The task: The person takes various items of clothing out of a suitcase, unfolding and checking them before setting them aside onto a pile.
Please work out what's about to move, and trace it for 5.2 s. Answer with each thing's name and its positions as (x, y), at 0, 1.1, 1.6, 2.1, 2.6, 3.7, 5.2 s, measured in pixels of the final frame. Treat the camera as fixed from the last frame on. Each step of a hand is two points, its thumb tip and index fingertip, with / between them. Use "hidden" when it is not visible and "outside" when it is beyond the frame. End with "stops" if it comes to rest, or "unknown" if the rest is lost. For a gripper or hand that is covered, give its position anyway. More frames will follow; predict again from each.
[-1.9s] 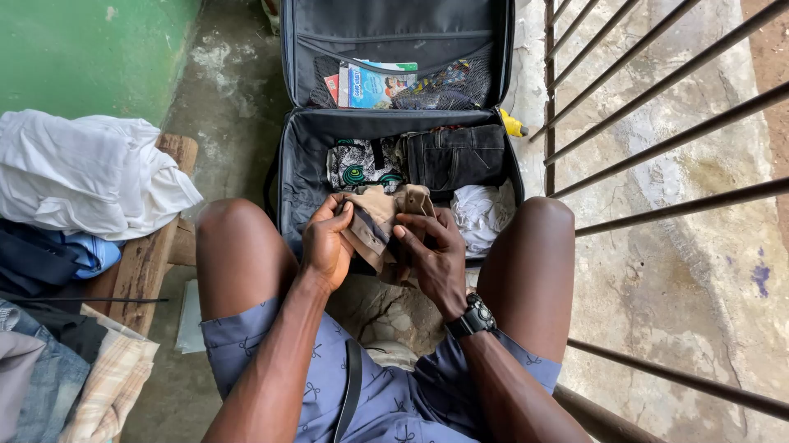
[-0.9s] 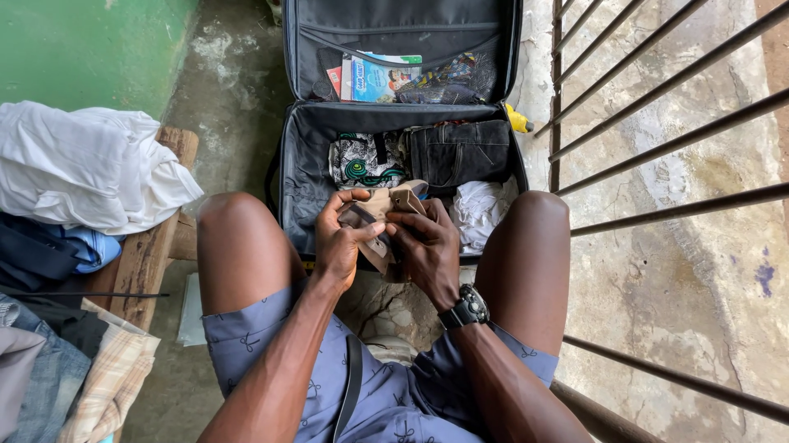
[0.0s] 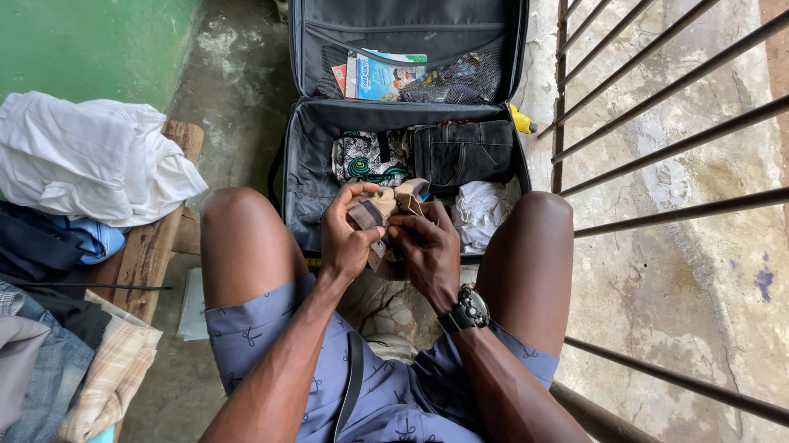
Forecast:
left hand: (378, 230)/(377, 190) (386, 213)/(402, 201) (379, 214)/(390, 198) (382, 214)/(382, 195) (384, 215)/(382, 195) (377, 226)/(385, 201) (370, 232)/(377, 199)

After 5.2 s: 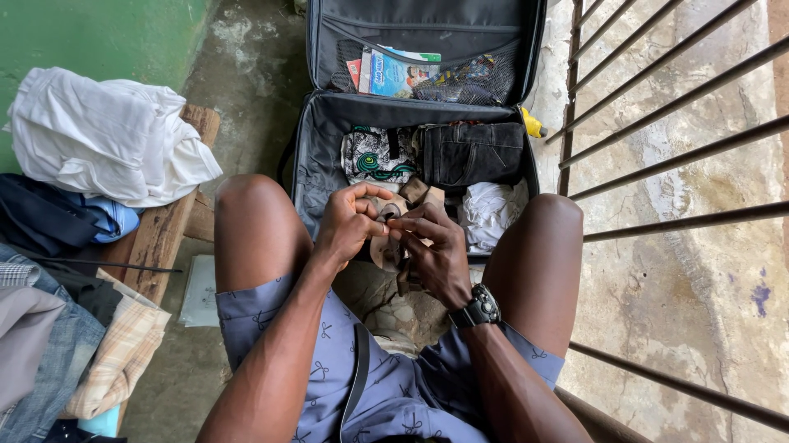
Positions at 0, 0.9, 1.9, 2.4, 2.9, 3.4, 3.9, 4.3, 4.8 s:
tan and black checked shorts: (393, 231) (394, 233) (397, 248) (403, 258) (405, 259) stops
left hand: (381, 230)/(389, 198) (379, 230)/(390, 202) (382, 221)/(393, 217) (403, 224)/(411, 213) (408, 222)/(417, 217) (409, 221)/(414, 214) (411, 227)/(419, 221) (414, 231)/(424, 227) (417, 230)/(424, 224)
right hand: (396, 234)/(391, 221) (395, 233)/(398, 230) (412, 224)/(403, 223) (421, 219)/(410, 219) (430, 222)/(418, 223) (430, 223)/(416, 223) (431, 229)/(420, 231) stops

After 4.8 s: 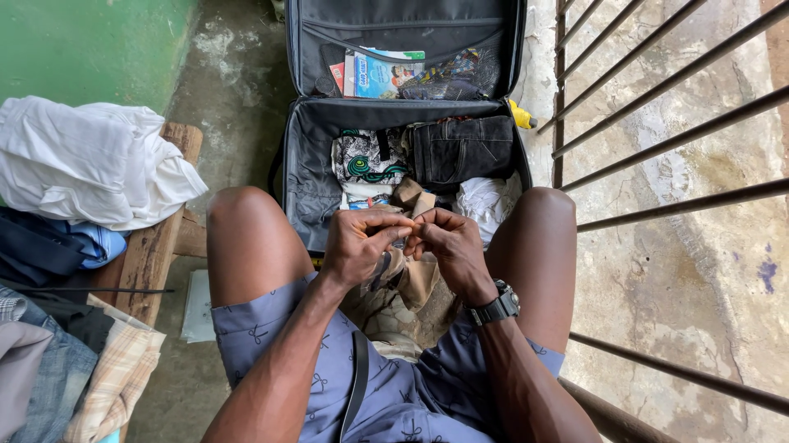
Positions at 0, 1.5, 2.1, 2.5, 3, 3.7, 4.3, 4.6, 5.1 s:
tan and black checked shorts: (399, 261) (392, 261) (406, 242) (411, 245) (399, 244) (402, 218) (398, 214) (398, 206) (419, 198)
left hand: (404, 227)/(411, 220) (392, 215)/(399, 205) (366, 198)/(367, 188) (373, 202)/(373, 192) (370, 195)/(374, 188) (331, 182)/(336, 171) (391, 158)/(402, 166) (387, 141)/(387, 148) (346, 137)/(344, 132)
right hand: (420, 224)/(413, 228) (424, 215)/(406, 213) (697, 275)/(703, 275) (648, 253)/(683, 232) (388, 262)/(400, 246) (515, 156)/(497, 148) (435, 228)/(443, 207) (445, 201)/(448, 197) (523, 132)/(510, 135)

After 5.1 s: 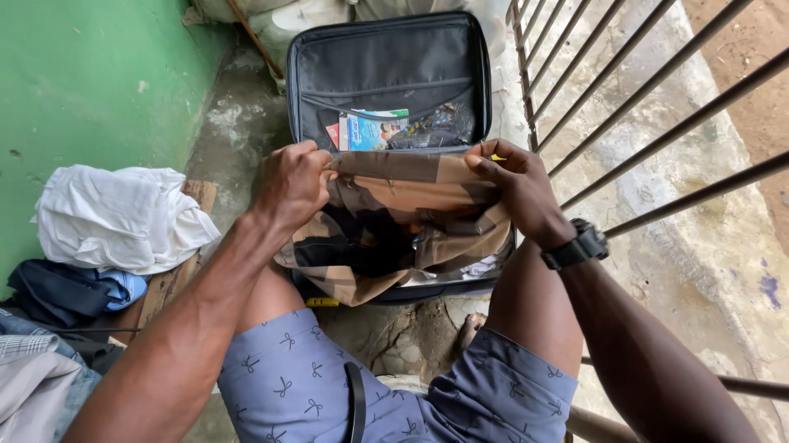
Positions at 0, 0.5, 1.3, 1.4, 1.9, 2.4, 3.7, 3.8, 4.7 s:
tan and black checked shorts: (397, 221) (403, 193) (395, 162) (398, 163) (412, 126) (412, 367) (392, 341) stops
left hand: (328, 172)/(325, 167) (236, 158)/(245, 156) (233, 133)/(244, 79) (246, 121)/(245, 79) (153, 64)/(152, 23) (215, 310)/(229, 279) (328, 295)/(321, 289) (305, 261)/(304, 249) (396, 325)/(399, 313)
right hand: (482, 155)/(472, 158) (553, 131)/(542, 135) (576, 104)/(555, 94) (567, 121)/(550, 89) (732, 68)/(707, 69) (599, 264)/(578, 250) (489, 302)/(479, 285) (490, 282)/(493, 274) (423, 332)/(426, 321)

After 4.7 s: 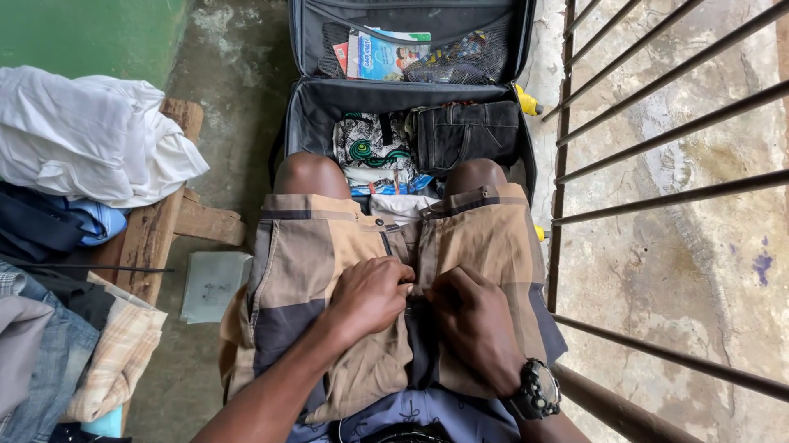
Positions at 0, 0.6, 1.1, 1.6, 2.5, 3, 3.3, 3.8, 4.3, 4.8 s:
tan and black checked shorts: (401, 305) (400, 299) (401, 292) (405, 299) (403, 295) (401, 293) (400, 292) (407, 293) (399, 291) (396, 288)
left hand: (403, 290)/(406, 277) (410, 269)/(412, 258) (385, 210)/(387, 203) (400, 207)/(400, 200) (401, 219)/(401, 213) (399, 220)/(399, 214) (398, 219)/(398, 215) (403, 213)/(402, 207) (401, 228)/(403, 223) (389, 200)/(387, 192)
right hand: (434, 302)/(439, 291) (405, 292)/(426, 282) (409, 306)/(426, 297) (406, 301)/(422, 294) (402, 310)/(409, 300) (424, 252)/(440, 238) (428, 219)/(448, 204) (308, 311)/(322, 297) (402, 241)/(420, 235) (385, 267)/(401, 264)

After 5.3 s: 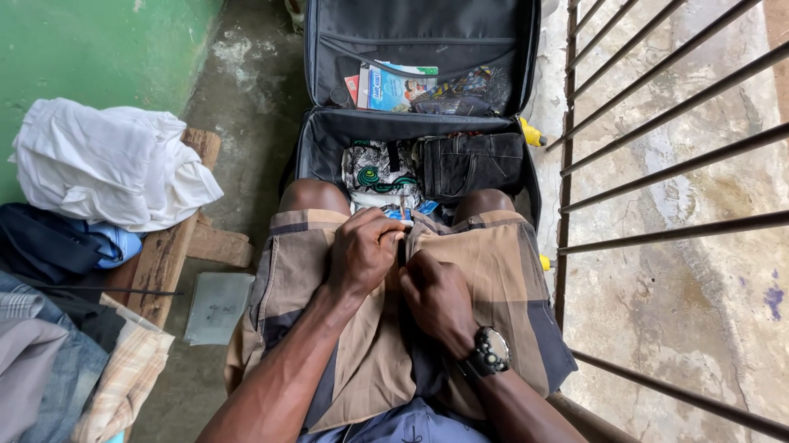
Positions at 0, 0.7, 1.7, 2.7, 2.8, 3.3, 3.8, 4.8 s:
left hand: (396, 231)/(401, 224) (396, 241)/(394, 234) (398, 215)/(392, 230) (405, 229)/(401, 239) (408, 232)/(406, 239) (404, 238)/(411, 233) stops
right hand: (403, 276)/(412, 272) (420, 257)/(428, 256) (434, 258)/(414, 241) (406, 252)/(416, 238) (405, 253)/(414, 237) (412, 246)/(411, 225) (422, 235)/(418, 233) (425, 231)/(419, 231)

